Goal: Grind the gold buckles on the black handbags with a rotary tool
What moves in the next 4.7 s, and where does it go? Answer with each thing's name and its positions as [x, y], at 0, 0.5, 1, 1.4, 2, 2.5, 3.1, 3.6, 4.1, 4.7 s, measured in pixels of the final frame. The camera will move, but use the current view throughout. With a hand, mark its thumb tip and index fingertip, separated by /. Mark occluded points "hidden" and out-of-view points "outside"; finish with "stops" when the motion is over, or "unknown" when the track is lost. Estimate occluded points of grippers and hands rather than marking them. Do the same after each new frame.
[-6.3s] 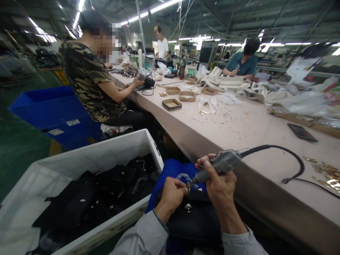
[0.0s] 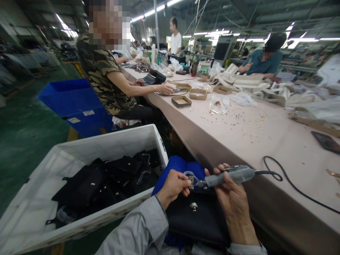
grey corded rotary tool: [229, 176] [229, 177] [230, 178] [231, 179] [231, 179] [230, 179] [229, 178] [223, 176] [219, 178] [219, 177]
left hand: [195, 183]/[190, 185] [196, 181]/[191, 186] [195, 185]/[191, 185] [195, 189]/[193, 185] [194, 193]/[195, 186] [194, 192]/[196, 186] [195, 195]/[198, 188] [194, 194]/[198, 189] [193, 186]/[194, 187] [191, 185]/[192, 185]
right hand: [226, 173]/[228, 167] [224, 174]/[227, 167] [224, 176]/[229, 168] [225, 176]/[229, 168] [226, 177]/[229, 169] [225, 176]/[228, 169] [223, 176]/[225, 168] [213, 177]/[217, 167] [207, 180]/[212, 169] [206, 174]/[213, 166]

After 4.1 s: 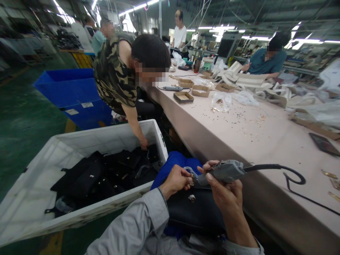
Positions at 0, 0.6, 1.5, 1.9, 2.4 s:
grey corded rotary tool: [220, 174] [220, 172] [214, 175] [214, 176] [211, 173]
right hand: [209, 175]/[214, 164] [208, 169]/[214, 162] [201, 178]/[205, 167] [202, 179]/[206, 168] [198, 177]/[201, 169]

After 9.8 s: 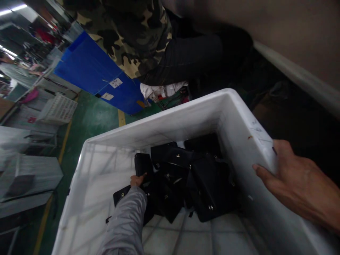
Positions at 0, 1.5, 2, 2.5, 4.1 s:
black handbag with gold buckle and wrapped handle: hidden [129, 211] [211, 150] [199, 157] [199, 157]
black handbag with gold buckle: [167, 198] [167, 198] [167, 198] hidden [217, 217]

